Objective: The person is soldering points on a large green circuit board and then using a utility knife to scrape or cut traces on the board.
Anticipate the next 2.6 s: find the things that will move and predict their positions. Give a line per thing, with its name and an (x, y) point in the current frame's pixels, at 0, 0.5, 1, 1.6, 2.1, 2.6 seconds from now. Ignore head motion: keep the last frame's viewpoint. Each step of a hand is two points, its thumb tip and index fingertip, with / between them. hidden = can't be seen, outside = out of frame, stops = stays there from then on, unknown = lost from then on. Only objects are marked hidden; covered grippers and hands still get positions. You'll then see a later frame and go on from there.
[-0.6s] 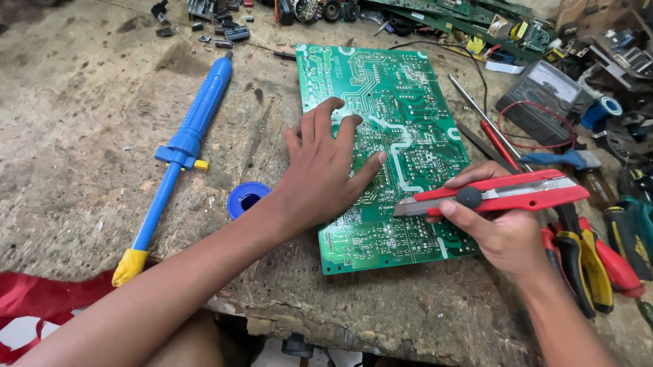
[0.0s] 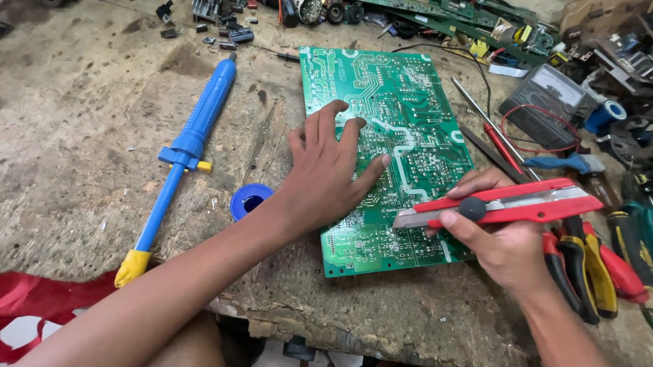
right hand: (451, 209)/(462, 193) (444, 212)/(454, 199) (441, 215)/(448, 202) (442, 218)/(451, 202) stops

